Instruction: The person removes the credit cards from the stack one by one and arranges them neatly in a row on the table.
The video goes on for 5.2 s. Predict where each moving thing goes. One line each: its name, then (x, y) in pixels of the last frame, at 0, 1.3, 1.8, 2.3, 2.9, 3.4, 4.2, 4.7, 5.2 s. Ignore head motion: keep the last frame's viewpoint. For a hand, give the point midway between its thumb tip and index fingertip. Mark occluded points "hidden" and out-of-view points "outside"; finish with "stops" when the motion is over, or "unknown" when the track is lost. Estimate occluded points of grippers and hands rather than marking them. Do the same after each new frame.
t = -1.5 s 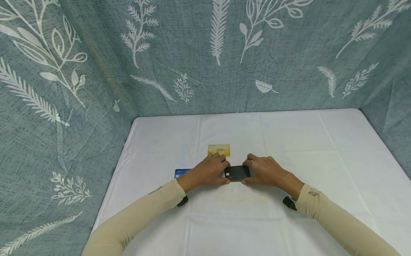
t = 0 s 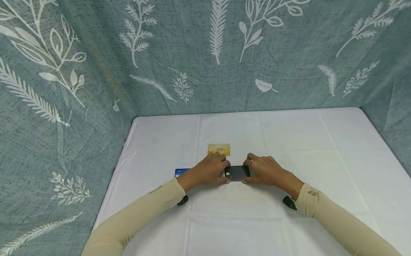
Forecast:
left hand: (220, 173) (222, 172) (217, 167) (210, 160) (204, 155) (203, 152) (204, 149) stops
right hand: (234, 173) (234, 173) (232, 168) (229, 164) (221, 158) (219, 154) (216, 150) stops

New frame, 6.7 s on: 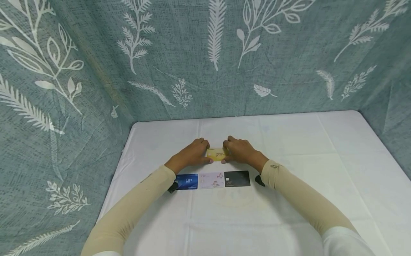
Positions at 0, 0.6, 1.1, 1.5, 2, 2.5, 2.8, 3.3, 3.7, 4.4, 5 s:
right hand: (215, 155) (214, 155) (214, 154) (214, 154) (214, 154) (214, 154) (215, 154) (216, 154) (218, 154) (222, 155) (223, 157)

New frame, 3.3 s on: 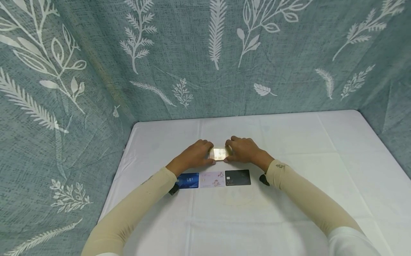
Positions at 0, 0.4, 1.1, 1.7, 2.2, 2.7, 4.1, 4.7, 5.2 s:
gold credit card: (220, 154) (222, 153) (224, 154) (226, 155) (227, 157) (229, 159) (235, 162) (239, 165) (241, 166)
left hand: (206, 154) (207, 154) (209, 154) (211, 156) (211, 158) (213, 159) (218, 164) (222, 166) (224, 167)
right hand: (217, 153) (219, 153) (222, 154) (224, 156) (226, 158) (227, 160) (233, 164) (237, 166) (240, 167)

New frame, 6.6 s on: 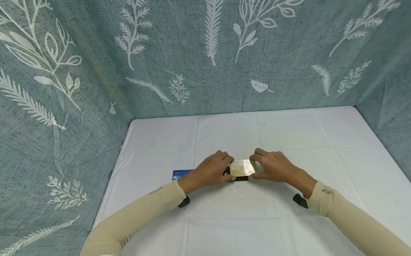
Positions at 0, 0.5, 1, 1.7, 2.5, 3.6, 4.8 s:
gold credit card: (243, 168) (245, 170) (246, 171) (252, 170) (256, 172) (260, 172) (263, 172)
left hand: (225, 169) (227, 170) (228, 171) (234, 171) (237, 173) (241, 171) (244, 171)
right hand: (242, 168) (243, 170) (245, 170) (251, 171) (255, 172) (258, 171) (261, 170)

